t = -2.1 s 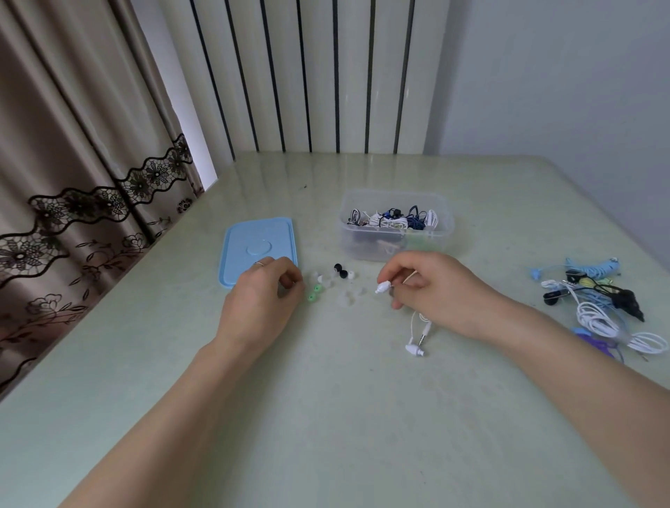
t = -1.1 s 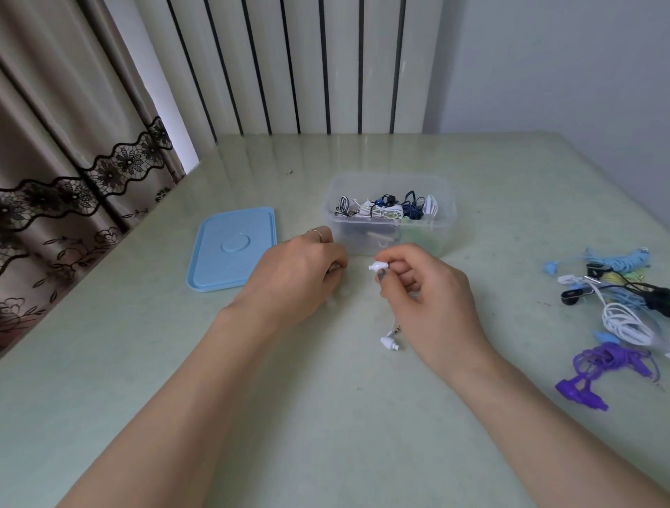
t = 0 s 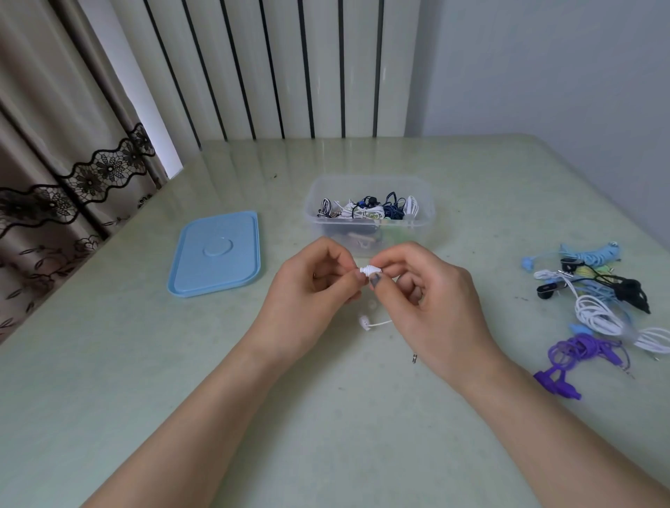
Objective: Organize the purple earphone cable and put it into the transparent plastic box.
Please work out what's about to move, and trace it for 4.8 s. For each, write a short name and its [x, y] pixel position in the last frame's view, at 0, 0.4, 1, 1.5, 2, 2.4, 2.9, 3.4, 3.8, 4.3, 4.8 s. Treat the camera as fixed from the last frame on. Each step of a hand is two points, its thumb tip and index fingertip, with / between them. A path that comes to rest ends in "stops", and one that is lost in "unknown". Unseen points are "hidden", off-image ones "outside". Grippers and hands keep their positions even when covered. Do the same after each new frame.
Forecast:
white in-ear earphones: [379, 302] [378, 302] [380, 303] [423, 315] [439, 323] [434, 333] [432, 331] [430, 333] [436, 311] [425, 319] [421, 319]
white silicone ear tip: [362, 270] [361, 272] [362, 267] [372, 271] [382, 276] [379, 276] [375, 277] [374, 271] [411, 238] [388, 256] hidden
left hand: [362, 275]/[351, 277] [350, 280]/[355, 275] [358, 277]/[363, 265] [367, 276]/[370, 267] [373, 283]/[382, 275] [373, 278]/[382, 273] [370, 284]/[379, 274] [361, 265]/[375, 267] [395, 345]/[396, 328] [377, 285]/[382, 291] [379, 284]/[376, 285]
right hand: [377, 277]/[374, 272] [380, 276]/[374, 271] [379, 273]/[371, 270] [385, 271]/[386, 272] [394, 278]/[395, 276] [392, 280]/[394, 279] [390, 281]/[391, 281] [385, 281]/[376, 281] [416, 248]/[409, 246] [401, 270]/[388, 249] [387, 283]/[380, 276]

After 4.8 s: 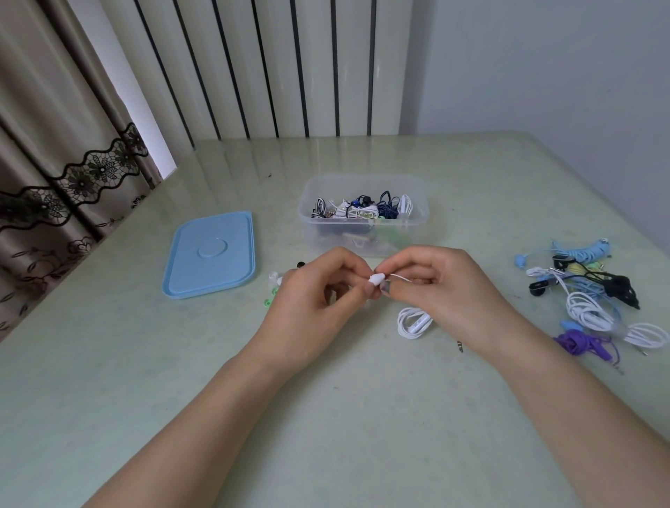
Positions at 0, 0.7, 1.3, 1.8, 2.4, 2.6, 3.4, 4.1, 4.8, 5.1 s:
white in-ear earphones: [415, 317] [416, 313] [412, 315] [414, 319] [408, 331] [406, 334] [403, 335] [406, 252] [383, 207] [379, 205]
white silicone ear tip: [374, 280] [363, 267] [365, 261] [369, 263] [364, 267] [364, 268] [361, 266] hidden hidden hidden
left hand: [373, 284]/[370, 284] [358, 272]/[359, 269] [359, 271]/[357, 266] [357, 267]/[361, 261] [359, 270]/[369, 260] [352, 270]/[368, 265] [354, 263]/[364, 266] [345, 208]/[339, 206] [337, 205]/[335, 199] [388, 196]/[383, 194]
right hand: [381, 282]/[374, 276] [391, 266]/[381, 254] [382, 263]/[375, 256] [382, 268]/[378, 258] [383, 273]/[378, 265] [380, 273]/[377, 265] [375, 274]/[374, 267] [357, 194]/[353, 197] [351, 139]/[358, 173] [431, 171]/[418, 176]

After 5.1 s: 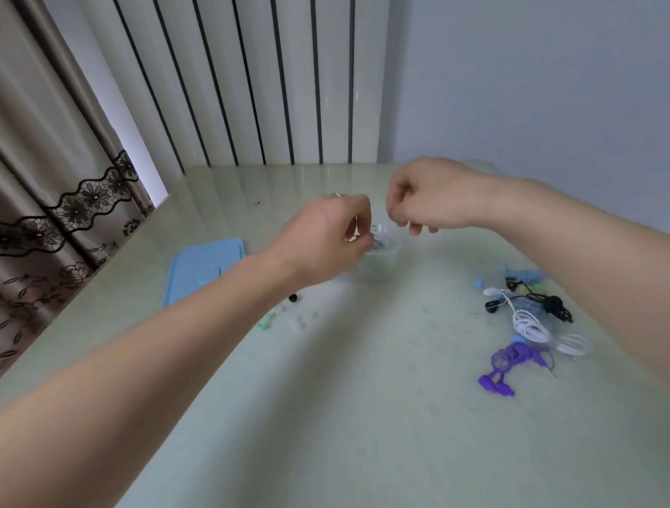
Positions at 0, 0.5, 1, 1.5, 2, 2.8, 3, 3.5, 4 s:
purple earphones: [510, 363] [506, 392] [441, 380] [349, 332] [355, 327] [355, 329] [354, 329] [351, 333] [345, 336]
left hand: [365, 232]/[361, 231] [395, 354]/[395, 352] [320, 304]/[325, 303] [241, 286]/[259, 278] [304, 325]/[306, 316] [307, 309]/[303, 307] [309, 305]/[306, 303] [314, 310]/[312, 304] [316, 309]/[309, 302]
right hand: [400, 212]/[390, 216] [509, 372]/[481, 364] [417, 348]/[401, 347] [336, 308]/[326, 302] [339, 298]/[324, 291] [338, 296]/[326, 292] [337, 295]/[321, 288] [332, 296]/[324, 295] [328, 297]/[324, 297]

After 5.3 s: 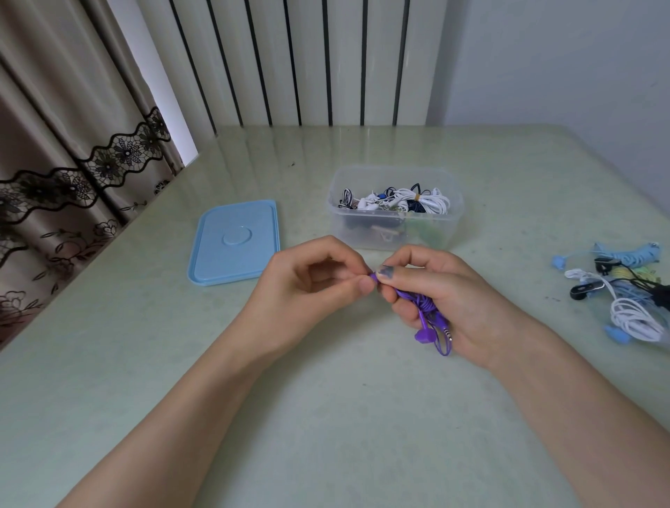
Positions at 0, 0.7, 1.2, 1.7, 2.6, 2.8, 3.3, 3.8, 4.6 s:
purple earphones: [427, 312] [427, 325] [424, 324] [427, 323] [430, 324] [431, 326] [435, 330] [390, 307] [405, 282]
translucent silicone ear tip: hidden hidden hidden hidden [370, 262] [367, 267] [373, 269] [375, 257] [379, 240]
left hand: [368, 285]/[360, 281] [363, 260]/[364, 265] [369, 261]/[363, 270] [367, 263]/[363, 268] [366, 266]/[352, 275] [365, 267]/[349, 275] [369, 267]/[358, 273] [339, 260]/[341, 263] [360, 269]/[353, 266]
right hand: [377, 275]/[385, 280] [376, 264]/[377, 274] [375, 258]/[376, 269] [375, 258]/[373, 269] [379, 257]/[389, 273] [376, 256]/[378, 272] [375, 259]/[371, 275] [381, 277]/[341, 271] [391, 267]/[382, 241]

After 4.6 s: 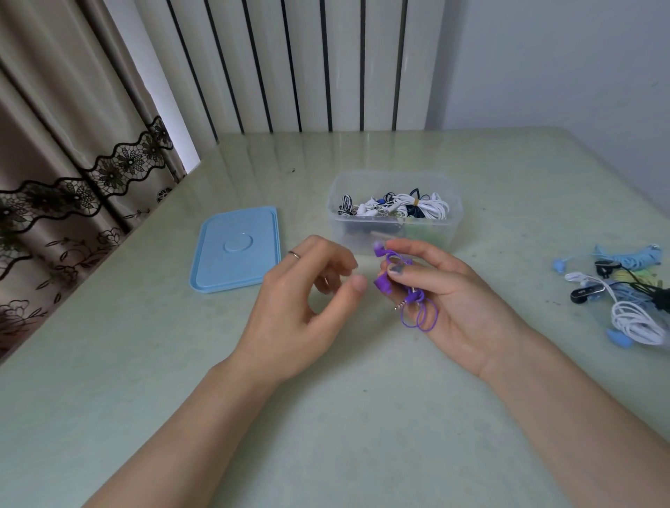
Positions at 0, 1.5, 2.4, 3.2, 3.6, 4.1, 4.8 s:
purple earphones: [404, 287] [401, 306] [403, 308] [413, 310] [416, 306] [407, 305] [410, 309]
translucent silicone ear tip: [378, 246] [375, 315] [375, 323] [383, 333] [384, 332] [386, 327] [408, 324]
translucent silicone ear tip: hidden hidden [359, 278] [363, 282] [370, 274] [367, 265] [367, 265]
left hand: [359, 276]/[352, 272] [342, 303]/[349, 298] [360, 286]/[364, 279] [363, 290]/[361, 282] [363, 280]/[362, 277] [359, 270]/[358, 268] [362, 264]/[356, 277]
right hand: [390, 273]/[381, 246] [384, 278]/[372, 268] [376, 276]/[373, 279] [376, 282]/[379, 285] [382, 278]/[371, 282] [375, 268]/[370, 273] [375, 268]/[375, 275]

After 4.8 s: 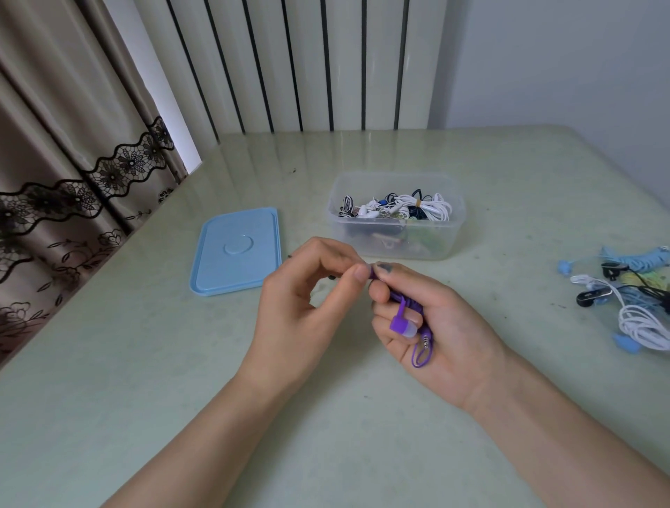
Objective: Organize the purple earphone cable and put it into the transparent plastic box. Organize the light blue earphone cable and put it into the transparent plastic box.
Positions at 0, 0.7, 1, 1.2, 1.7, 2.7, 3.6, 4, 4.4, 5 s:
purple earphones: [411, 314] [415, 318] [416, 320] [419, 322] [439, 324] [386, 223] [382, 206] stops
white earphones with gray strap: [643, 325] [643, 325] [643, 325] [643, 325] [643, 325] [643, 325] [643, 325] [645, 349] [552, 271] [464, 325]
translucent silicone ear tip: [409, 330] [417, 328] [420, 329] [426, 331] [448, 327] [369, 245] hidden hidden hidden hidden
left hand: [363, 268]/[357, 281] [369, 275]/[357, 278] [363, 277]/[348, 283] [366, 276]/[344, 283] [367, 270]/[355, 278] [341, 198]/[342, 199] [494, 237]/[483, 243] [476, 326]/[476, 312] [512, 326]/[500, 230] [382, 291]/[389, 305]
right hand: [376, 272]/[376, 280] [376, 270]/[371, 276] [378, 272]/[392, 285] [377, 273]/[384, 285] [381, 271]/[386, 278] [375, 201]/[350, 198] [638, 297]/[632, 293] [645, 328]/[649, 325] [566, 248]/[541, 246] [395, 294]/[394, 300]

